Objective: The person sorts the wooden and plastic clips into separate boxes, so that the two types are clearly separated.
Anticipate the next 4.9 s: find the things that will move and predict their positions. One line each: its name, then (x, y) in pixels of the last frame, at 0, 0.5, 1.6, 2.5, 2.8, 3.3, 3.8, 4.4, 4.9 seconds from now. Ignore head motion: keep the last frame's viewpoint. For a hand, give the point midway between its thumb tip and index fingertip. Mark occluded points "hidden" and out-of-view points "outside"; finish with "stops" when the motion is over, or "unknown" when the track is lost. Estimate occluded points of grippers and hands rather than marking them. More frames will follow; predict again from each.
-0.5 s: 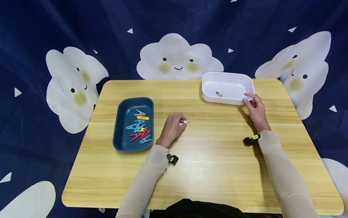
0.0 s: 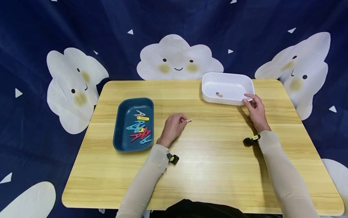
small wooden clip with pale pink decoration: (189, 121) (200, 103) (223, 90) hidden hidden hidden hidden hidden hidden
left hand: (187, 121) (198, 104) (219, 90) (219, 89) (219, 86) (212, 91) (196, 106) (181, 121) (175, 127)

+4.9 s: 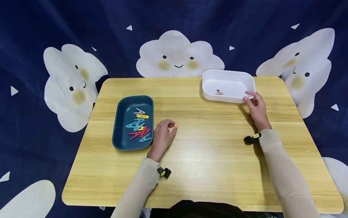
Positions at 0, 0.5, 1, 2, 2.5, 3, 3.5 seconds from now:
small wooden clip with orange decoration: (176, 126) (178, 125) (205, 114) (218, 82) (220, 82) (221, 86) (221, 93)
left hand: (175, 126) (180, 125) (206, 115) (218, 81) (220, 82) (219, 85) unknown

